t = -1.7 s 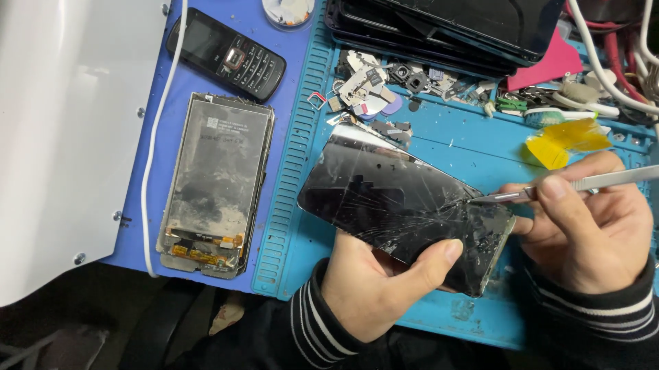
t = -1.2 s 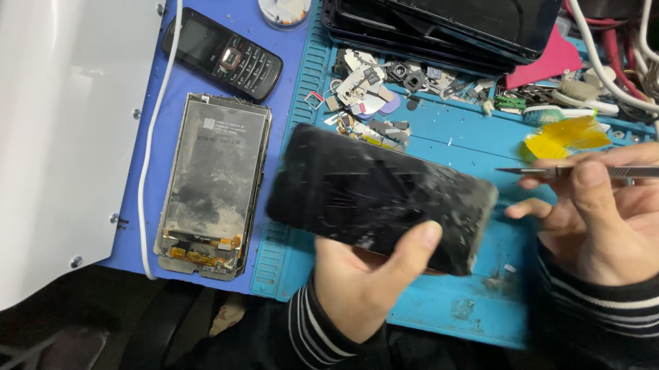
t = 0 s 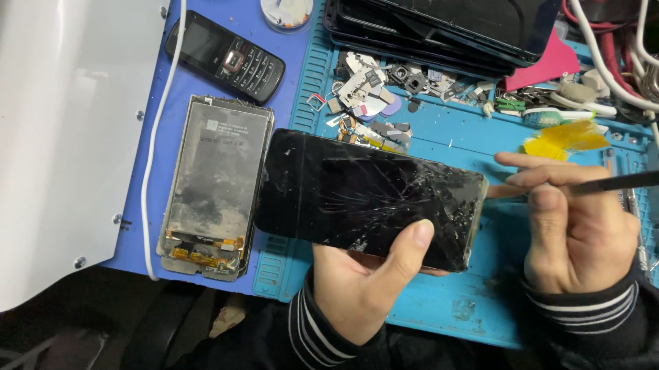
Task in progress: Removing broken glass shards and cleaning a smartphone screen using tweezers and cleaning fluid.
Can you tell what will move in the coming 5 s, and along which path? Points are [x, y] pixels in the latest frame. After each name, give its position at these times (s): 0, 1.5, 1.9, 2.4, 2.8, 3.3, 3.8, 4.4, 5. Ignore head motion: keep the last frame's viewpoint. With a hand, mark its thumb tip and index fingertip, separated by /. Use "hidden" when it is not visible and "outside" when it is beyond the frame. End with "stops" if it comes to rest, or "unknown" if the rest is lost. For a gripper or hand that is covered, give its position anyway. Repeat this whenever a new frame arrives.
black smartphone with cracked screen: [371, 200] [407, 212] [411, 218] [415, 220] [414, 221] [414, 220] [396, 206] [343, 195] [349, 185]
metal scalpel: [597, 186] [572, 203] [566, 192] [565, 198] [561, 188] [558, 188] [577, 175] [568, 210] [563, 247]
left hand: [425, 238]/[410, 186] [445, 264]/[442, 218] [445, 270]/[451, 239] [445, 269]/[452, 235] [446, 271]/[445, 233] [448, 270]/[450, 234] [436, 250]/[434, 219] [385, 215]/[375, 177] [394, 215]/[372, 151]
right hand: [539, 184]/[536, 178] [585, 202]/[593, 176] [579, 186]/[597, 135] [578, 194]/[588, 159] [560, 189]/[568, 166] [550, 190]/[557, 170] [604, 171]/[610, 147] [509, 193]/[504, 185] [491, 197]/[471, 176]

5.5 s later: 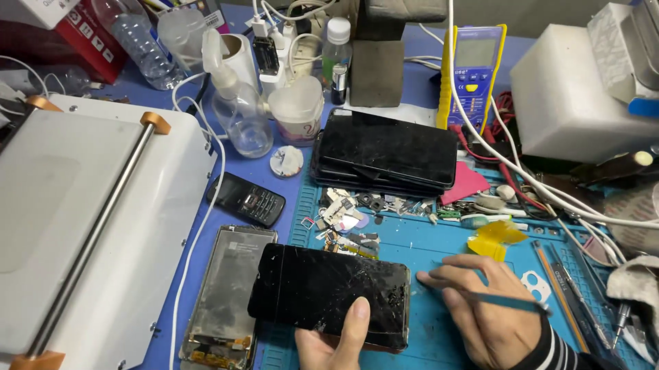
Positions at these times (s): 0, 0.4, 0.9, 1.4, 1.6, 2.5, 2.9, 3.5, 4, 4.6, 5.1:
black smartphone with cracked screen: [331, 295] [336, 300] [339, 301] [343, 298] [339, 293] [340, 292] [339, 294] [340, 295] [338, 292] [346, 296] [348, 296]
metal scalpel: [492, 298] [557, 294] [535, 268] [514, 253] [514, 256] [493, 249] [498, 256] [493, 260] [507, 252] [521, 298] [516, 286]
left hand: [363, 311]/[343, 277] [372, 316]/[345, 268] [373, 319]/[350, 276] [375, 316]/[364, 279] [371, 310]/[362, 277] [371, 309]/[362, 277] [371, 311]/[358, 275] [371, 311]/[362, 278] [371, 308]/[357, 274] [377, 315]/[356, 278] [378, 316]/[365, 281]
right hand: [449, 295]/[429, 276] [477, 291]/[471, 279] [487, 282]/[501, 267] [496, 261]/[494, 252] [493, 260]/[492, 263] [473, 263]/[471, 269] [473, 266]/[471, 272] [481, 273]/[477, 281] [483, 264]/[478, 272] [476, 291]/[451, 269] [479, 286]/[469, 269]

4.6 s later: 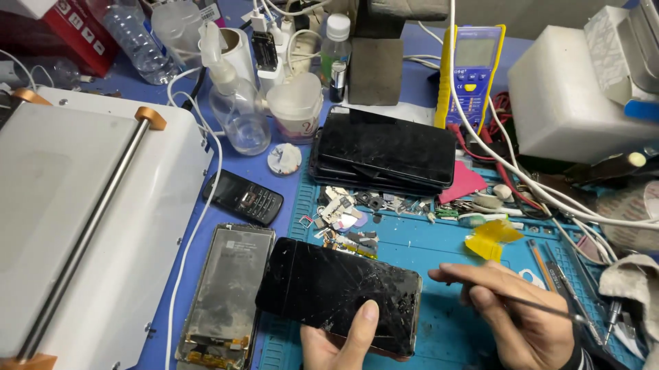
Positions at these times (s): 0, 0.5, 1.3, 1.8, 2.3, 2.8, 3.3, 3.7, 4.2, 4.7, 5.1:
black smartphone with cracked screen: [340, 296] [341, 296] [362, 302] [363, 303] [365, 305] [368, 308] [371, 310] [374, 310] [375, 311] [372, 311] [311, 300]
metal scalpel: [520, 301] [515, 288] [494, 285] [486, 291] [488, 293] [483, 294] [480, 288] [481, 284] [483, 283] [479, 287] [497, 280]
left hand: [371, 316]/[350, 277] [373, 317]/[359, 281] [394, 339]/[394, 315] [393, 340]/[395, 312] [394, 345]/[396, 318] [399, 346]/[395, 325] [401, 349]/[400, 330] [404, 350]/[404, 329] [403, 351]/[401, 326] [399, 347]/[401, 318] [344, 313]/[336, 286]
right hand: [473, 293]/[449, 269] [477, 287]/[466, 269] [482, 286]/[489, 277] [486, 289]/[483, 272] [490, 289]/[485, 277] [473, 290]/[468, 299] [470, 290]/[475, 278] [470, 290]/[474, 279] [469, 292]/[473, 289] [476, 293]/[480, 280] [491, 277]/[491, 271]

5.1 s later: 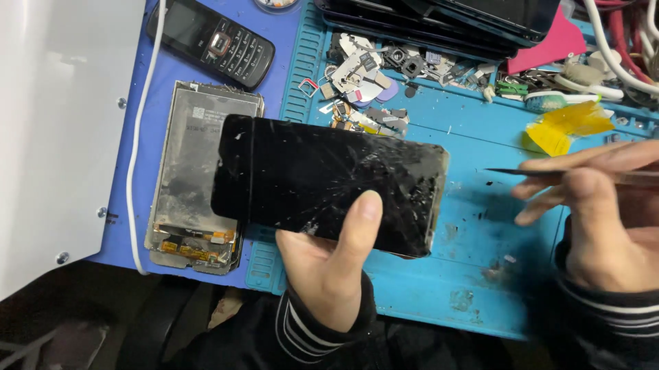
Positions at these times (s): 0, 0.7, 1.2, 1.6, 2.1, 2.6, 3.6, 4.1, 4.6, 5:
black smartphone with cracked screen: [329, 185] [335, 183] [338, 181] [335, 179] [342, 183] [342, 182] [396, 215] [399, 217] [402, 204] [401, 201]
metal scalpel: [589, 175] [565, 227] [553, 250] [582, 213] [576, 209] [580, 197] [638, 168] [587, 187] [572, 196] [566, 194]
left hand: [376, 207]/[367, 169] [377, 205]/[374, 179] [384, 204]/[382, 168] [382, 205]/[379, 168] [386, 209]/[383, 175] [386, 208]/[383, 175] [424, 252]/[416, 204] [443, 269]/[441, 243] [444, 262]/[445, 246] [441, 259]/[443, 246]
right hand: [582, 171]/[583, 162] [480, 219]/[503, 200] [472, 219]/[474, 213] [534, 201]/[512, 191] [542, 198]/[527, 195] [525, 198]/[509, 215] [599, 165]/[594, 156] [570, 187]/[581, 175] [579, 192]/[585, 166] [577, 190]/[578, 168]

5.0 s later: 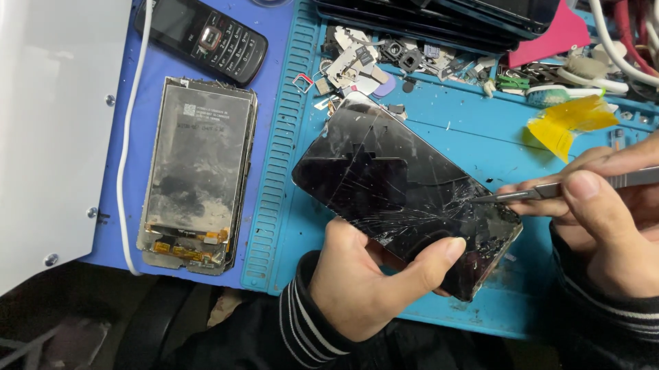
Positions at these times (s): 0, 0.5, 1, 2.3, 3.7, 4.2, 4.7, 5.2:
black smartphone with cracked screen: [407, 195] [407, 198] [408, 195] [403, 200] [397, 183] [412, 200] stops
metal scalpel: [579, 187] [577, 192] [574, 194] [560, 174] [564, 203] [580, 176] stops
left hand: [450, 254]/[452, 241] [450, 254]/[451, 245] [455, 257]/[453, 219] [447, 255]/[448, 219] [373, 201]/[389, 254] [396, 212]/[381, 281] [397, 213]/[387, 279] [395, 214]/[395, 274]
right hand: [589, 183]/[590, 160] [586, 181]/[590, 158] [575, 187]/[591, 164] [573, 176]/[576, 160] [569, 197]/[578, 175] [600, 171]/[599, 147] [597, 169]/[600, 145] [593, 172]/[604, 145]

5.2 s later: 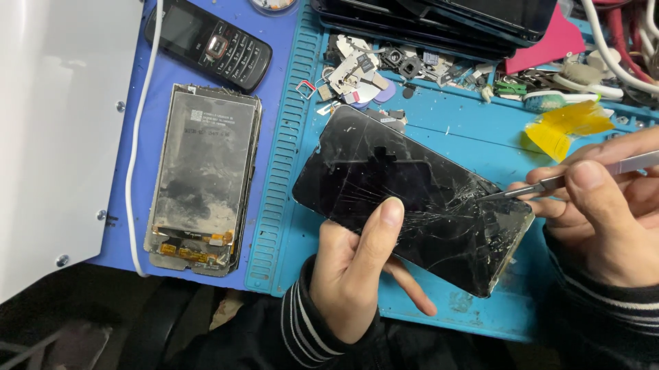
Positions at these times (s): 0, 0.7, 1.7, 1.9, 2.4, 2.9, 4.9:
black smartphone with cracked screen: [413, 200] [416, 202] [355, 211] [328, 230] [329, 210] [329, 199] [328, 226]
metal scalpel: [577, 178] [565, 180] outside outside outside outside outside
left hand: [395, 211]/[395, 270] [400, 213]/[432, 224] [319, 212]/[330, 190] [294, 232]/[314, 192] unknown
right hand: [594, 171]/[605, 144] [576, 172]/[580, 157] outside/[638, 128] outside/[650, 109] outside outside outside

